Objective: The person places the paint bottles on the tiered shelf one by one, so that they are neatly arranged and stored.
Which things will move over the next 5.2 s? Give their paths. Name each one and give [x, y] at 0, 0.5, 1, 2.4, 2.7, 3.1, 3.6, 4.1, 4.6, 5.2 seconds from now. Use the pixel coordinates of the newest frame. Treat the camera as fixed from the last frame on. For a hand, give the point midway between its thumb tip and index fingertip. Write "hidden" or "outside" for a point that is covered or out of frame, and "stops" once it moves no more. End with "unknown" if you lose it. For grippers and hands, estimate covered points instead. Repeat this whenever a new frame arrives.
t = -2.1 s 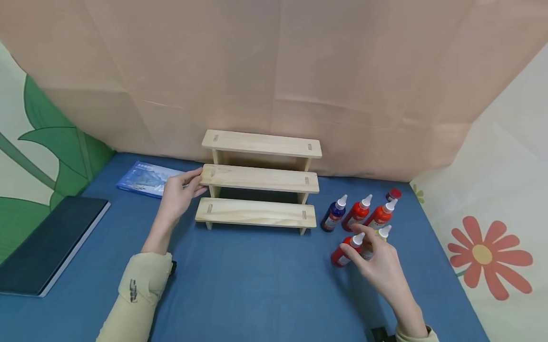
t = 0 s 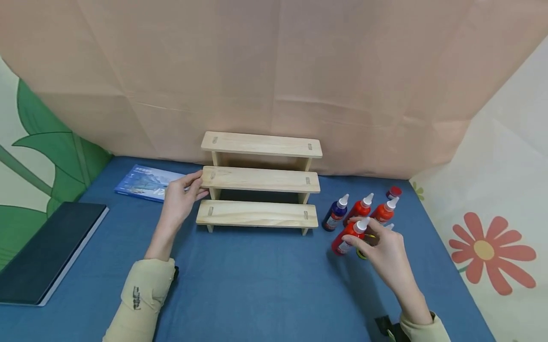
red paint bottle: [349, 237] [343, 218] [340, 201] [324, 173] [321, 171] [316, 165] stops
right hand: [343, 230] [338, 210] [332, 194] [321, 165] [316, 162] [311, 156] [306, 156] [311, 157] [322, 164] [336, 177]

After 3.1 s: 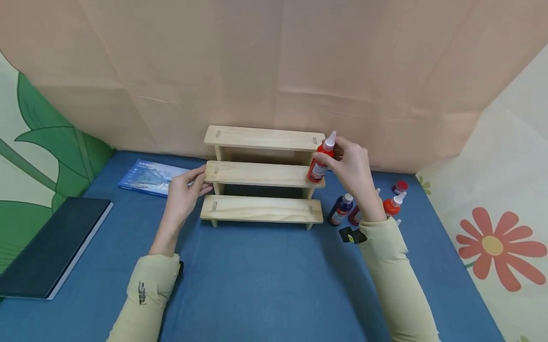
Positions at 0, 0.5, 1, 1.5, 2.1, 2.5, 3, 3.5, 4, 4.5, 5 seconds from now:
right hand: [316, 150] [312, 150] [316, 151] [328, 159] [343, 171] [353, 180] [363, 190] [379, 197] [386, 204] [385, 214] [378, 226]

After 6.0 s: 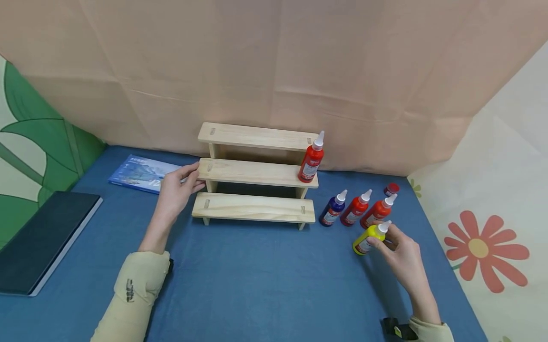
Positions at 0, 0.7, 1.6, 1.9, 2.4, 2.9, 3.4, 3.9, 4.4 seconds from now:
yellow paint bottle: [370, 238] [369, 239] [364, 230] [360, 225] [351, 217] [342, 210] [330, 203] [312, 193] [299, 186]
right hand: [367, 231] [366, 230] [361, 221] [356, 217] [346, 210] [337, 202] [324, 194] [307, 185] [293, 178]

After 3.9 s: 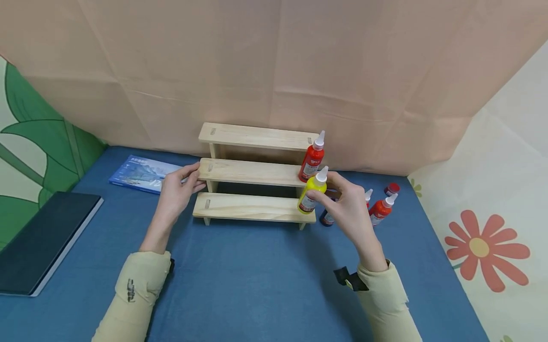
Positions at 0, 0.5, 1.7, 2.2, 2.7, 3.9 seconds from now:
yellow paint bottle: [313, 193] [299, 186] [279, 173] [270, 163] [264, 158] [261, 157]
right hand: [308, 185] [294, 178] [273, 163] [262, 153] [256, 150] [256, 145]

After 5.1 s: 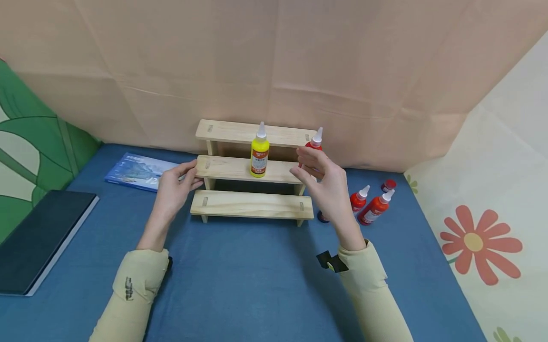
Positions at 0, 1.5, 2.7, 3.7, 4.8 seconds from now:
dark blue paint bottle: [322, 216] [322, 216] [331, 207] stops
right hand: [292, 159] [334, 177] [329, 192] [326, 196] [325, 194]

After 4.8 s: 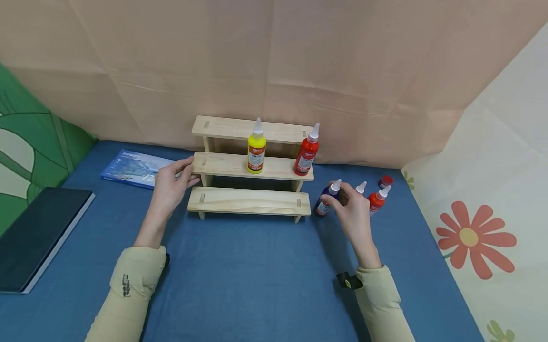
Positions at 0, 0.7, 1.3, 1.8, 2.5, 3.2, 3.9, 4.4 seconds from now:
dark blue paint bottle: [327, 199] [323, 197] [315, 193] [300, 184] [278, 175] [248, 161] [227, 154] [216, 150]
right hand: [322, 190] [319, 187] [310, 184] [295, 174] [271, 163] [238, 148] [216, 141] [204, 139]

